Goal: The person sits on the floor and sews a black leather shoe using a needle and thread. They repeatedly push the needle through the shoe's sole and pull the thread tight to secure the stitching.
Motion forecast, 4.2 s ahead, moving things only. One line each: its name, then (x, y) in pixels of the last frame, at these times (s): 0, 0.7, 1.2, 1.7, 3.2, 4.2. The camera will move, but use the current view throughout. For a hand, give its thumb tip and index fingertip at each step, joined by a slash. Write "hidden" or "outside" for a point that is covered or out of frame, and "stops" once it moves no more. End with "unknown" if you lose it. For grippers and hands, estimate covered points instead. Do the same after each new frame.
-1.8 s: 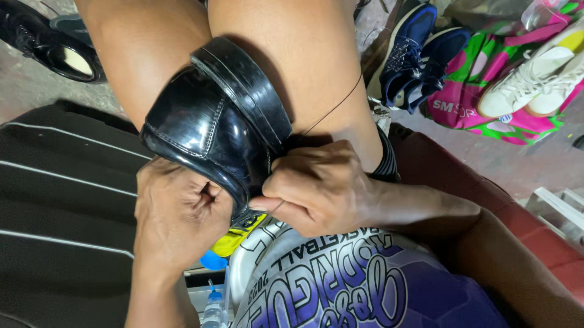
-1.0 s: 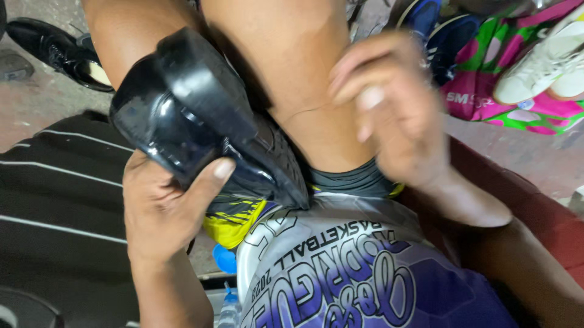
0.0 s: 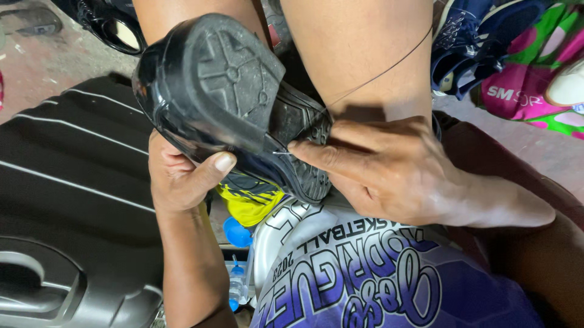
black leather shoe: (228, 109) (233, 104) (233, 99) (254, 99) (243, 100) (229, 102)
wooden-handled stitching needle (awl): (287, 153) (295, 141) (323, 129) (352, 115) (311, 130) hidden
black sewing thread: (383, 73) (379, 66) (383, 59) (204, 124) (400, 53) (379, 60)
left hand: (234, 161)/(227, 136) (297, 184)/(261, 138) (296, 178)/(265, 139) (97, 139)/(32, 129) (190, 127)/(203, 132) (246, 140)/(250, 132)
right hand: (325, 168)/(298, 148) (329, 145)/(307, 131) (307, 136)/(313, 128) (321, 126)/(319, 120) (326, 133)/(317, 122) (319, 133)/(316, 120)

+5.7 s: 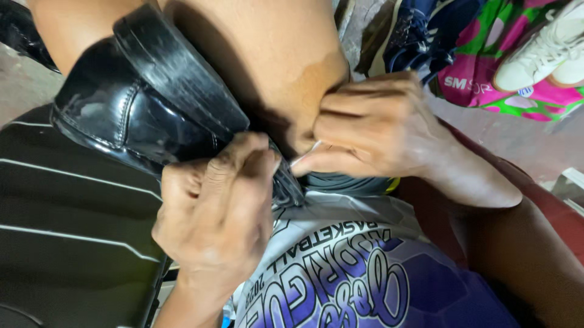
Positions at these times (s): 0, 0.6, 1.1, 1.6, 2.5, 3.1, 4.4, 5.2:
black leather shoe: (169, 109) (163, 115) (159, 118) (158, 112) (158, 114) (161, 116) (231, 104) (244, 116)
wooden-handled stitching needle (awl): (312, 149) (372, 145) (354, 151) (312, 169) hidden hidden (311, 146) (315, 155)
black sewing thread: hidden (324, 133) (304, 159) (297, 186) (299, 132) (305, 109) (302, 92) (306, 118)
left hand: (266, 156)/(262, 154) (239, 184)/(231, 139) (268, 174)/(252, 128) (294, 194)/(241, 139) (315, 203)/(245, 147) (315, 198)/(236, 126) (121, 189)/(82, 180) (163, 176)/(63, 160)
right hand: (302, 171)/(332, 135) (334, 168)/(334, 161) (312, 169)/(306, 152) (299, 174)/(296, 166) (323, 126)/(326, 108) (372, 126)/(356, 102) (292, 168)/(293, 100) (295, 168)/(292, 112)

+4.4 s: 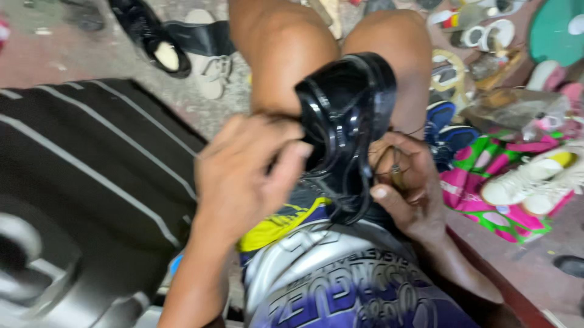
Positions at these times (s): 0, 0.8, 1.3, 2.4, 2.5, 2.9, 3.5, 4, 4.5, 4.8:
black leather shoe: (347, 128) (353, 138) (350, 129) (352, 133) (357, 133) (346, 136) (340, 138) (336, 118) (336, 117) (324, 126)
wooden-handled stitching needle (awl): (397, 175) (399, 182) (395, 173) (395, 176) (397, 177) (392, 181) (391, 182) (401, 172) (405, 175) (416, 184)
black sewing thread: (406, 137) (403, 154) (395, 146) (395, 152) (398, 152) (401, 149) (405, 143) (223, 133) (424, 132) (422, 133)
left hand: (299, 146)/(291, 129) (267, 160)/(203, 118) (308, 188)/(241, 142) (301, 165)/(254, 118) (300, 165)/(254, 119) (234, 141)/(233, 121) (273, 136)/(269, 135) (145, 104)/(145, 110) (318, 157)/(310, 153) (312, 150)/(314, 151)
right hand: (376, 186)/(393, 140) (377, 187)/(391, 147) (372, 175)/(387, 143) (367, 176)/(385, 145) (367, 176)/(386, 142) (360, 185)/(379, 149) (357, 189)/(375, 152) (359, 189)/(385, 149) (365, 188)/(390, 137) (391, 207)/(401, 142)

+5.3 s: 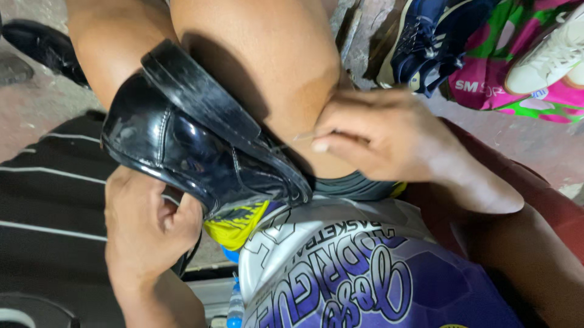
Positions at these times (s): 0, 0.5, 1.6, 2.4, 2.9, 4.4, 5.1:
black leather shoe: (196, 137) (191, 132) (189, 169) (192, 158) (195, 141) (215, 138) (222, 136)
wooden-handled stitching needle (awl): (315, 137) hidden (417, 117) (232, 190) (256, 155) (304, 130) (307, 128)
black sewing thread: (336, 87) (320, 97) (314, 104) (310, 96) (318, 74) (151, 146) (168, 147)
left hand: (189, 183)/(192, 161) (202, 172)/(201, 181) (143, 202)/(155, 167) (172, 197)/(186, 167) (255, 199)/(226, 168) (142, 200)/outside (138, 148)/(76, 162)
right hand: (319, 146)/(324, 136) (254, 201)/(270, 192) (380, 100)/(367, 86) (279, 196)/(244, 185) (292, 152)/(266, 147) (279, 143)/(280, 138) (280, 140)/(282, 137)

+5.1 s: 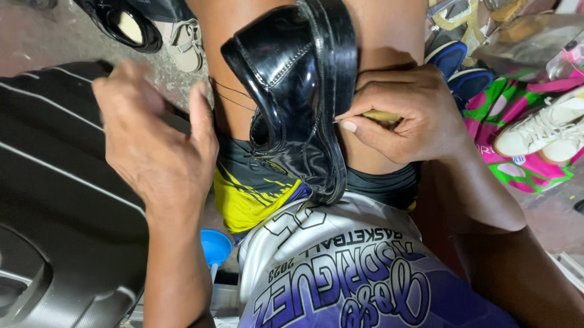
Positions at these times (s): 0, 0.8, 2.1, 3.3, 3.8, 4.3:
black leather shoe: (294, 100) (291, 97) (299, 81) (279, 79) (296, 76) (290, 70)
wooden-handled stitching needle (awl): (376, 116) (371, 115) (331, 121) (334, 117) (396, 112) (391, 127)
black sewing thread: (233, 96) hidden (408, 73) (402, 68) (356, 117) (370, 124)
left hand: (202, 88)/(141, 78) (269, 132)/(268, 122) (284, 125)/(282, 126) (261, 119)/(266, 115) (273, 162)/(270, 138) (345, 138)/(359, 115)
right hand: (345, 121)/(349, 119) (339, 121)/(345, 119) (340, 132)/(339, 115) (331, 130)/(357, 111) (366, 122)/(414, 118) (361, 139)/(402, 129)

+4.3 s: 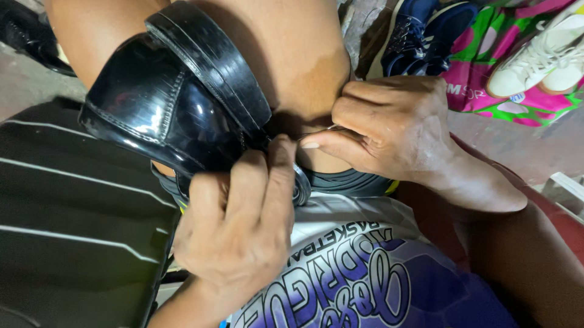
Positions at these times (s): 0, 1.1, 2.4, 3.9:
black leather shoe: (187, 105) (189, 108) (191, 108) (242, 117)
wooden-handled stitching needle (awl): (336, 128) hidden hidden (322, 160)
black sewing thread: (312, 129) (304, 167) (315, 174) (302, 143)
left hand: (271, 164)/(278, 137) (275, 169)/(270, 161) (330, 185)/(287, 125) (149, 140)/(81, 117)
right hand: (306, 147)/(348, 127) (307, 186)/(328, 155) (330, 108)/(336, 102) (295, 172)/(295, 124)

